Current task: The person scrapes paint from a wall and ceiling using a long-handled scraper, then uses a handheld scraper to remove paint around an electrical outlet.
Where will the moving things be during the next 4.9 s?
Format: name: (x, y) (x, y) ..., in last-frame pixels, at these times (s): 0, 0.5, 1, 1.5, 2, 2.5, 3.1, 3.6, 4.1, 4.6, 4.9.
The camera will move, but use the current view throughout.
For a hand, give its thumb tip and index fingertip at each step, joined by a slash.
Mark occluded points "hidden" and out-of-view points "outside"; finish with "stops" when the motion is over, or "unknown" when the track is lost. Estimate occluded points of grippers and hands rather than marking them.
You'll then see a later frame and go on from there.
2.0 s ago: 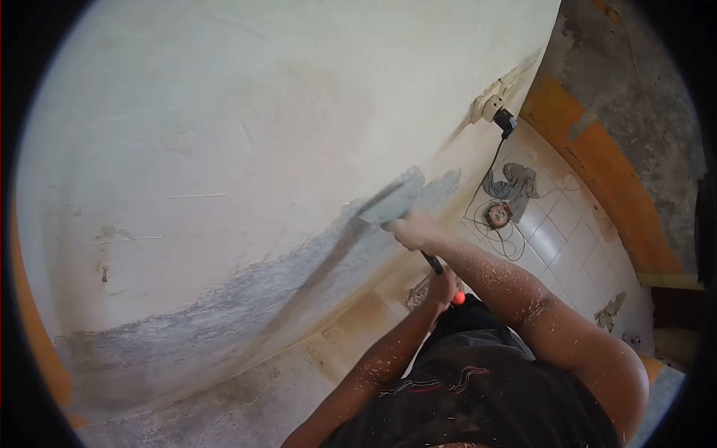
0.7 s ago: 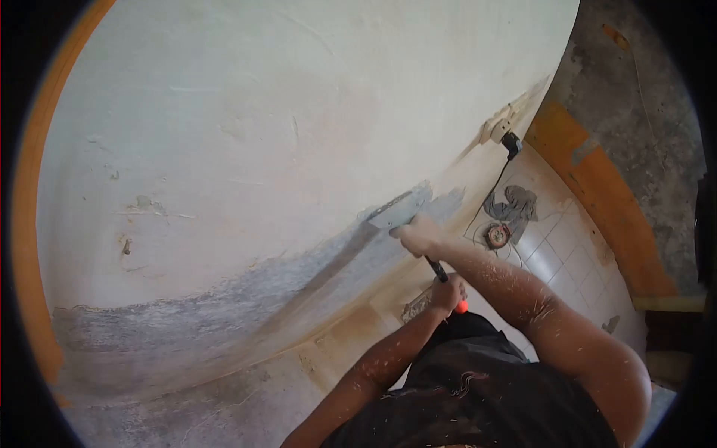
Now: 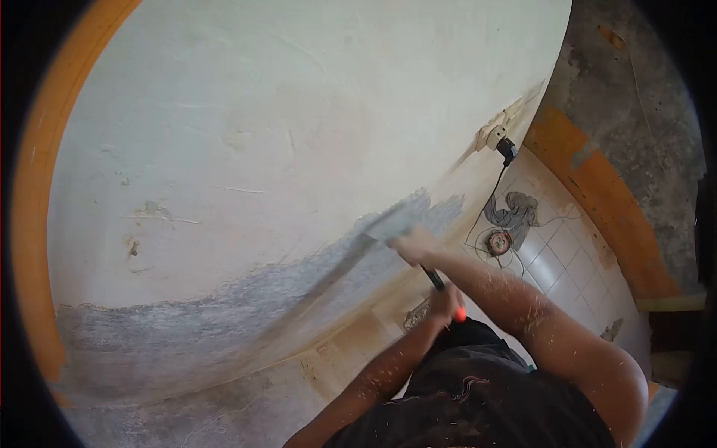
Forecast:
paint scraper with black and orange handle: (421, 259) (424, 260) (425, 286) (433, 274) (434, 265) (435, 275) (426, 268) (430, 267) (430, 275) (437, 263) (435, 261)
left hand: (457, 284)/(454, 295) (457, 282)/(455, 295) (455, 305)/(450, 317) (446, 318)/(442, 325) (447, 299)/(439, 308) (443, 299)/(440, 312) (430, 289)/(427, 305) (434, 289)/(430, 305) (435, 297)/(434, 314) (439, 288)/(438, 305) (441, 290)/(440, 294)
right hand: (394, 241)/(394, 243) (396, 239)/(404, 249) (400, 268)/(403, 270) (443, 254)/(446, 261) (438, 224)/(428, 244) (441, 236)/(433, 250) (435, 226)/(428, 246) (440, 224)/(432, 245) (436, 229)/(430, 252) (442, 219)/(436, 242) (443, 219)/(439, 241)

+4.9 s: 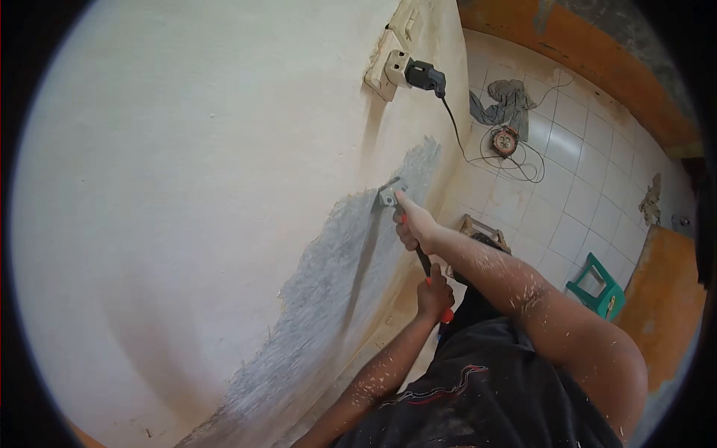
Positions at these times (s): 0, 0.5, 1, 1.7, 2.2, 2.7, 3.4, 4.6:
paint scraper with black and orange handle: (418, 246) (421, 250) (427, 262) (425, 254) (426, 264) (416, 247) (426, 256) (440, 231)
left hand: (441, 271)/(443, 274) (439, 266)/(442, 288) (444, 277)/(447, 299) (442, 274)/(445, 295) (442, 278)/(445, 300) (435, 266)/(440, 284) (450, 272)/(447, 288) (463, 249)/(463, 264)
right hand: (403, 196)/(409, 225) (408, 193)/(414, 223) (411, 207)/(418, 236) (415, 198)/(419, 228) (407, 210)/(413, 238) (396, 190)/(405, 221) unknown

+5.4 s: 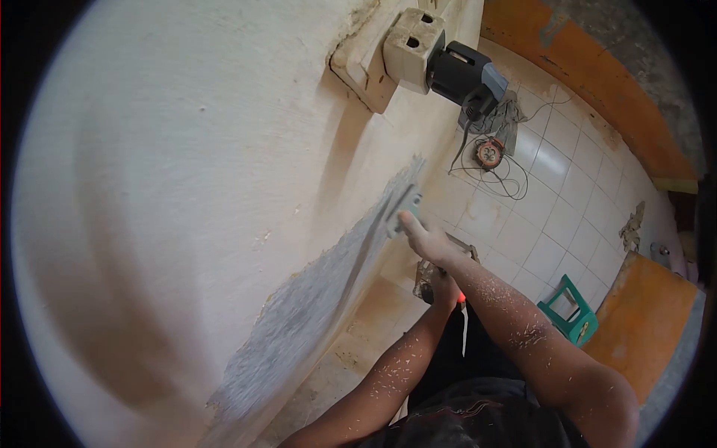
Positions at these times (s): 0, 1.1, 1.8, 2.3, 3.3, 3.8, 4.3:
paint scraper with black and orange handle: (431, 253) (424, 245) (420, 245) (428, 254) (419, 258) (421, 260) (429, 272)
left hand: (454, 260)/(456, 265) (444, 258)/(445, 263) (442, 260)/(444, 265) (444, 266)/(445, 271) (441, 268)/(444, 275) (441, 271)/(442, 277) (453, 284)/(451, 286)
right hand: (404, 213)/(401, 236) (395, 196)/(404, 224) (391, 199)/(388, 227) (403, 202)/(401, 233) (383, 214)/(380, 239) (387, 221)/(384, 247) (398, 228)/(406, 254)

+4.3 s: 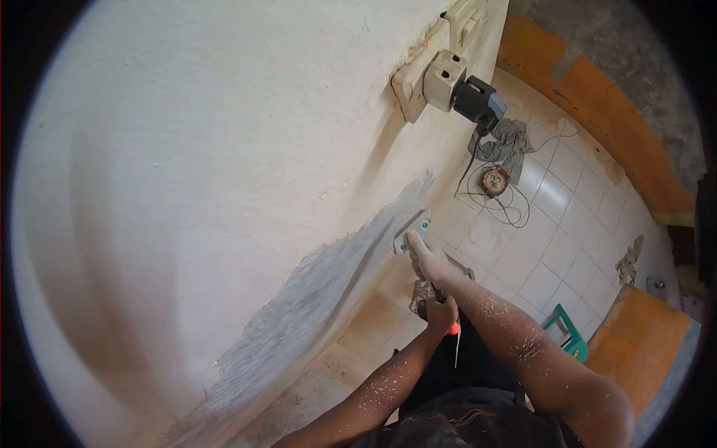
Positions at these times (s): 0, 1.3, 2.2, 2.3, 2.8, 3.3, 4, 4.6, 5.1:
paint scraper with black and orange handle: (431, 278) (413, 271) (412, 273) (419, 287) (405, 300) (398, 296) (403, 305) (395, 294) (398, 309)
left hand: (452, 294)/(450, 296) (434, 287)/(433, 285) (433, 290)/(434, 293) (436, 301)/(440, 307) (427, 306)/(433, 319) (422, 305)/(427, 318) (426, 311)/(430, 324) (419, 301)/(422, 313) (425, 322)/(426, 336)
right hand: (409, 232)/(413, 256) (387, 222)/(379, 253) (391, 215)/(393, 250) (396, 233)/(402, 263) (379, 239)/(390, 270) (370, 238)/(382, 273) (373, 247)/(383, 283) (362, 226)/(373, 268) (368, 250)/(383, 288)

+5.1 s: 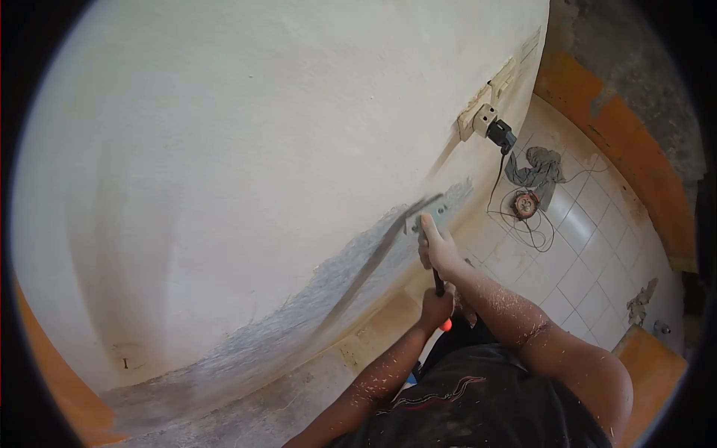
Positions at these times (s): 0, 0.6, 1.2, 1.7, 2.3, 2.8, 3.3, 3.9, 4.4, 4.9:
paint scraper with black and orange handle: (436, 269) (434, 271) (437, 263) (441, 284) (429, 266) (433, 271) (432, 289) (418, 275) (417, 276) (430, 288)
right hand: (426, 216)/(431, 245) (421, 214)/(426, 242) (429, 205)/(433, 236) (427, 229)/(433, 256) (411, 213)/(421, 244) (413, 213)/(425, 245) (405, 242)/(418, 267) (382, 237)/(394, 260) (379, 235)/(391, 260) (403, 238)/(410, 267)

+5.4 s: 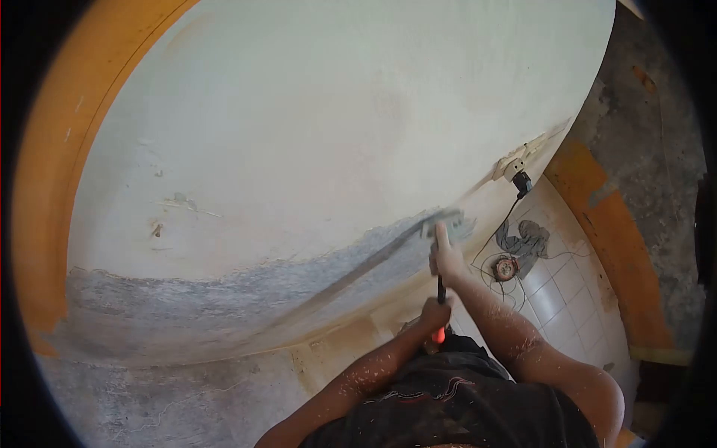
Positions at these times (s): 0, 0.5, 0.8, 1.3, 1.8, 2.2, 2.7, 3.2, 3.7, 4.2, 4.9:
paint scraper with black and orange handle: (441, 280) (438, 272) (432, 291) (352, 339) (364, 308) (373, 304) (366, 299) (369, 301) (379, 313) (377, 297) (387, 308)
left hand: (453, 299)/(448, 314) (452, 285)/(444, 302) (443, 308)/(435, 324) (368, 369)/(372, 374) (383, 342)/(384, 346) (396, 338)/(396, 345) (387, 333)/(390, 340) (389, 335)/(393, 343) (398, 341)/(399, 349) (392, 333)/(395, 340) (400, 340)/(405, 346)
right hand: (441, 225)/(443, 251) (437, 214)/(439, 242) (436, 242)/(430, 268) (328, 317)/(325, 322) (329, 288)/(336, 293) (345, 290)/(351, 288) (336, 284)/(349, 281) (337, 287)/(350, 283) (349, 296)/(363, 292) (350, 275)/(366, 273) (362, 281)/(376, 280)

